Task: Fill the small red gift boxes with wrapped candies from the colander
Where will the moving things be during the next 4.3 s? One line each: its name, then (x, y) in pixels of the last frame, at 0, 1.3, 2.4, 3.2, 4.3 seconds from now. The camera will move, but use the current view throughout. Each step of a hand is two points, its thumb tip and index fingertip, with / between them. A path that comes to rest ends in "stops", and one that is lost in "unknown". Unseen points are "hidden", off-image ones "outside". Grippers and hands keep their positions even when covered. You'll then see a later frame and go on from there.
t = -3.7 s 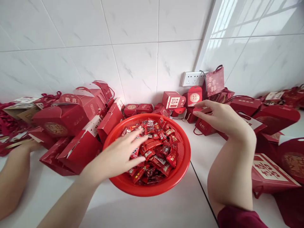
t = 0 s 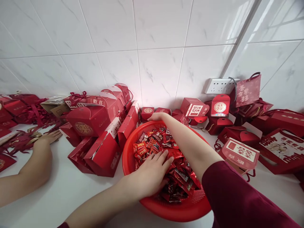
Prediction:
small red gift box with white interior: (147, 113) (169, 139) (162, 144) (163, 144) (172, 147)
left hand: (166, 182)/(174, 159) (166, 148)/(162, 127) (153, 129)/(140, 145) (159, 136)/(153, 141) (170, 169)/(173, 132)

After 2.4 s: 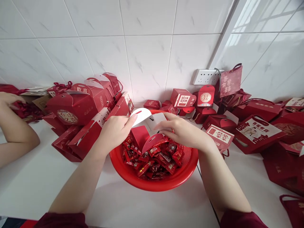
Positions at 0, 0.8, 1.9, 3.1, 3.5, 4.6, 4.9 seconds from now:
small red gift box with white interior: (148, 132) (149, 133) (157, 134) (152, 132) (152, 146) (157, 131) (155, 127)
left hand: (136, 115)/(122, 130) (142, 123)/(137, 128) (150, 150)/(153, 117) (135, 132)/(136, 136) (137, 136)/(133, 140) (142, 130)/(147, 129) (151, 136)/(154, 138)
right hand: (163, 130)/(155, 130) (158, 126)/(165, 128) (171, 119)/(177, 130) (174, 145)/(164, 137) (174, 138)/(159, 129) (164, 142)/(165, 142) (158, 139)/(161, 140)

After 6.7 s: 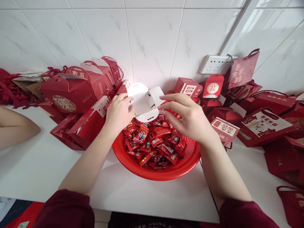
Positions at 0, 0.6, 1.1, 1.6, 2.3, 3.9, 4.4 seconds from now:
small red gift box with white interior: (144, 104) (146, 105) (146, 106) (148, 106) (148, 109) (150, 114) (145, 107)
dark red wrapped candy: hidden hidden hidden hidden (132, 139) (144, 119) (144, 115)
left hand: (134, 105)/(135, 100) (138, 108)/(138, 110) (137, 109)/(138, 112) (138, 109)/(138, 112) (137, 105)/(141, 103) (138, 110)/(146, 106) (136, 107)/(141, 100)
right hand: (166, 112)/(159, 112) (150, 142)/(149, 147) (143, 138)/(142, 148) (134, 157)/(132, 146) (129, 149)/(136, 144) (148, 112)/(143, 112) (143, 102)/(141, 105)

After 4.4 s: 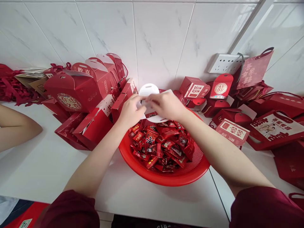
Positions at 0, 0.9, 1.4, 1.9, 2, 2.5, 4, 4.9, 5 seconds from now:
small red gift box with white interior: (153, 106) (150, 98) (151, 99) (152, 99) (152, 99) (152, 99) (154, 99) stops
dark red wrapped candy: (152, 115) (153, 104) (153, 106) stops
red wrapped candy with white and black print: hidden hidden hidden hidden hidden hidden (141, 138) (164, 127) (166, 123)
left hand: (143, 106)/(149, 99) (144, 103)/(143, 93) (145, 104)/(145, 94) (145, 104)/(145, 94) (145, 104)/(145, 94) (145, 103)/(145, 94) (146, 104)/(145, 95) (143, 102)/(146, 96) (146, 101)/(149, 97)
right hand: (152, 102)/(148, 104) (153, 142)/(133, 134) (164, 140)/(156, 146) (164, 130)/(154, 135) (164, 131)/(153, 136) (147, 132)/(140, 133) (144, 147)/(138, 139) (173, 126)/(160, 119) (175, 122)/(167, 115)

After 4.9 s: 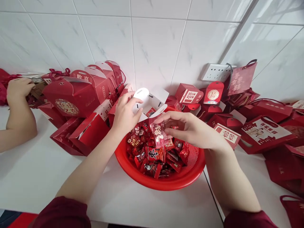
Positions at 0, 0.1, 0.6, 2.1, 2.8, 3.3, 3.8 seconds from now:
small red gift box with white interior: (151, 106) (152, 106) (156, 100) (156, 100) (156, 100) (156, 100) (152, 106)
red wrapped candy with white and black print: (159, 133) (161, 129) (162, 112) (165, 113) (164, 112) (169, 119) (180, 103)
left hand: (140, 108)/(143, 103) (143, 108)/(145, 103) (159, 113)/(157, 120) (158, 112)/(159, 119) (156, 110)/(155, 121) (160, 116)/(160, 128) (140, 109)/(143, 103)
right hand: (167, 132)/(156, 125) (169, 128)/(162, 121) (172, 116)/(177, 114) (170, 119)/(170, 108) (173, 117)/(170, 107) (169, 126)/(166, 114) (176, 110)/(175, 108)

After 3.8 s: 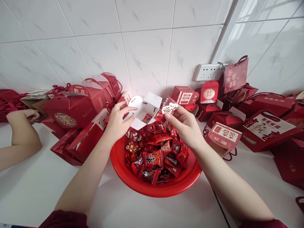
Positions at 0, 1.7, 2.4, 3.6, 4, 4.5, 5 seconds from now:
small red gift box with white interior: (144, 112) (155, 154) (154, 146) (147, 114) stops
dark red wrapped candy: (147, 118) hidden (151, 144) (143, 117) stops
red wrapped candy with white and black print: (168, 108) hidden (159, 153) (149, 119) stops
left hand: (134, 115)/(137, 110) (148, 145)/(165, 131) (148, 139)/(159, 121) (139, 116)/(141, 109) (140, 117)/(142, 111) (139, 117)/(142, 111) (138, 116)/(141, 109)

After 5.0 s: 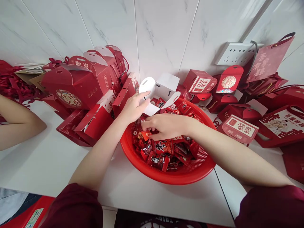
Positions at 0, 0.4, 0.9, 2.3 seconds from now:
small red gift box with white interior: (159, 97) (151, 100) (153, 121) (153, 126)
dark red wrapped candy: (154, 101) (153, 106) (150, 114) hidden
red wrapped candy with white and black print: (161, 103) (150, 107) (158, 120) hidden
orange-red wrapped candy: (144, 135) (193, 127) (187, 116) (171, 117)
left hand: (149, 99)/(151, 92) (144, 100)/(146, 94) (153, 97)/(155, 93) (178, 119)/(174, 117)
right hand: (152, 137)/(149, 135) (196, 134)/(190, 129) (193, 123)/(185, 116) (181, 117)/(181, 119)

